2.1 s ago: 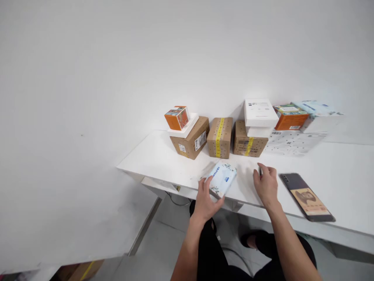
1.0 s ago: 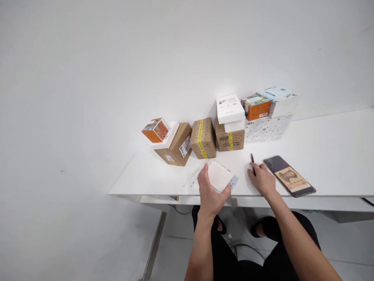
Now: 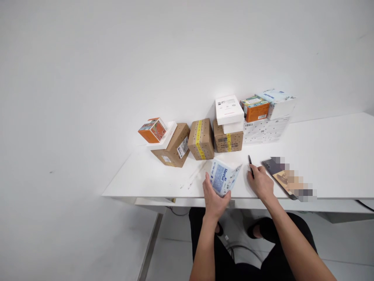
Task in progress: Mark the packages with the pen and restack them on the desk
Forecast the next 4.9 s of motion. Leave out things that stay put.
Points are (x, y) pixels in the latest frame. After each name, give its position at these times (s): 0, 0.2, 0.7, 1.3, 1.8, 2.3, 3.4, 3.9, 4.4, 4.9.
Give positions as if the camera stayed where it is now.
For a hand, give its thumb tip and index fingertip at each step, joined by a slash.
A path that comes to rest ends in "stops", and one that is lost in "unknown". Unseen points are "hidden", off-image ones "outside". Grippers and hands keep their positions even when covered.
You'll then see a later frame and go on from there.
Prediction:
small white and blue printed box: (223, 176) (223, 176) (219, 176) (222, 172) (222, 175) (221, 174) (217, 168) (221, 170) (232, 175) (229, 175)
black pen: (251, 167) (251, 167) (251, 167) (251, 167) (251, 167) (250, 166) (255, 165) (256, 170) (254, 165) (250, 158)
left hand: (227, 191)/(206, 172) (226, 190)/(205, 172) (223, 186)/(198, 169) (229, 182)/(208, 162) (218, 176)/(208, 166) (220, 186)/(207, 172) (223, 168)/(212, 160) (228, 179)/(221, 169) (236, 186)/(233, 179) (236, 186)/(233, 177)

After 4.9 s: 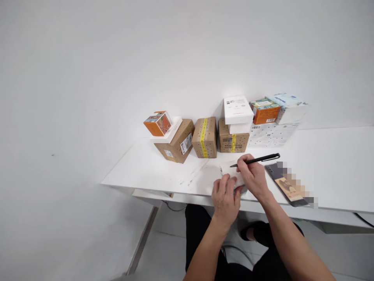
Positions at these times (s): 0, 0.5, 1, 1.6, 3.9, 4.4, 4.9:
black pen: (255, 160) (253, 161) (254, 160) (250, 175) stops
smartphone with picture on its case: (290, 184) (290, 184) (290, 184) (290, 184) (237, 205) (236, 204) (269, 193)
right hand: (239, 159)/(240, 165) (239, 161)/(239, 168) (241, 161)/(240, 168) (254, 173)/(247, 165) (247, 190)/(220, 190) (245, 188)/(220, 187) (279, 182)/(256, 174)

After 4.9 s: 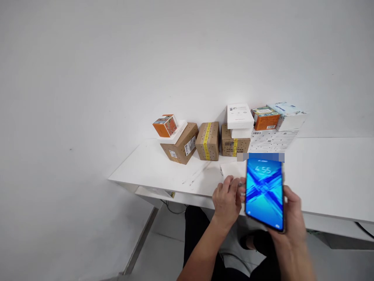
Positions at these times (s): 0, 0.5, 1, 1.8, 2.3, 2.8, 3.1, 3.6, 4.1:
small white and blue printed box: hidden (232, 173) (230, 176) (211, 188) (201, 148) (207, 124) (208, 124) (204, 125) (204, 125)
smartphone with picture on its case: (265, 192) (284, 181) (286, 185) stops
small orange box with colorful print: (165, 126) (165, 126) (165, 126) (165, 126) (165, 126) (165, 126) (165, 126) (165, 126) (222, 179)
right hand: (274, 182)/(254, 175) (277, 181)/(284, 173) (266, 181)/(269, 176) (226, 185)/(227, 176) (230, 185)/(227, 187) (229, 185)/(227, 188) (230, 186)/(228, 189) (229, 186)/(227, 188) (239, 185)/(236, 181)

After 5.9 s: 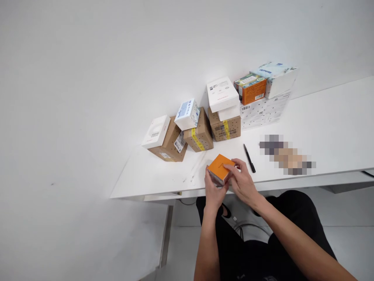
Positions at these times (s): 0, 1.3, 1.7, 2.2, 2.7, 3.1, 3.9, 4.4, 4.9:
black pen: (250, 158) (250, 158) (250, 158) (250, 158) (250, 158) (248, 156) (261, 144) (241, 148) (240, 148)
small orange box with colorful print: (221, 169) (220, 167) (221, 167) (221, 166) (222, 165) (223, 164) (235, 163) stops
left hand: (227, 182)/(208, 166) (224, 173)/(206, 159) (227, 178)/(204, 165) (225, 173)/(206, 159) (228, 173)/(207, 160) (232, 177)/(208, 163) (239, 174)/(229, 164) (242, 173)/(233, 159) (242, 173)/(233, 159)
right hand: (234, 174)/(224, 166) (235, 170)/(229, 164) (237, 171)/(232, 159) (238, 170)/(236, 157) (237, 170)/(234, 157) (244, 161)/(244, 151) (253, 143)/(257, 141) (227, 146)/(231, 150) (227, 146)/(232, 154)

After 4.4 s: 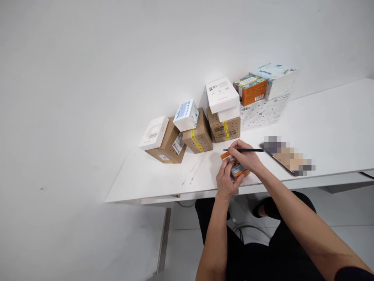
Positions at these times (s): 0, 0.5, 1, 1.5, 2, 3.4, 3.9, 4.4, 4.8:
black pen: (244, 150) (244, 149) (246, 149) (255, 159) (250, 163) stops
smartphone with picture on its case: (286, 157) (286, 157) (286, 157) (286, 157) (282, 155) (236, 174) (281, 159) (291, 162) (296, 163)
right hand: (228, 148)/(232, 152) (228, 147)/(233, 155) (228, 147)/(233, 155) (252, 155)/(244, 149) (269, 155)/(279, 146) (238, 159)/(222, 160) (282, 147)/(269, 145) unknown

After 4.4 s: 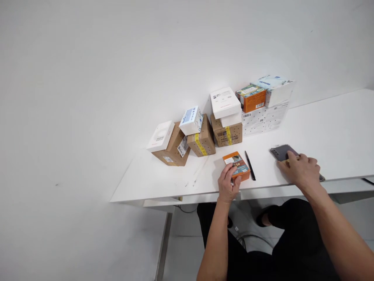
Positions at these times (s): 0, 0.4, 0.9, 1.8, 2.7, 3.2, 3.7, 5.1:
small orange box with colorful print: (236, 167) (235, 167) (231, 167) (230, 167) (232, 161) (184, 115) hidden (186, 112)
flat white power bank box: (161, 136) (161, 136) (161, 136) (158, 138) (204, 183) (206, 183) (207, 182) (218, 178)
left hand: (239, 178)/(236, 168) (219, 174)/(218, 165) (215, 171)/(217, 167) (161, 145)/(148, 144) (206, 204)/(195, 193) (210, 205)/(199, 192) (210, 204)/(199, 191) (205, 198)/(203, 180)

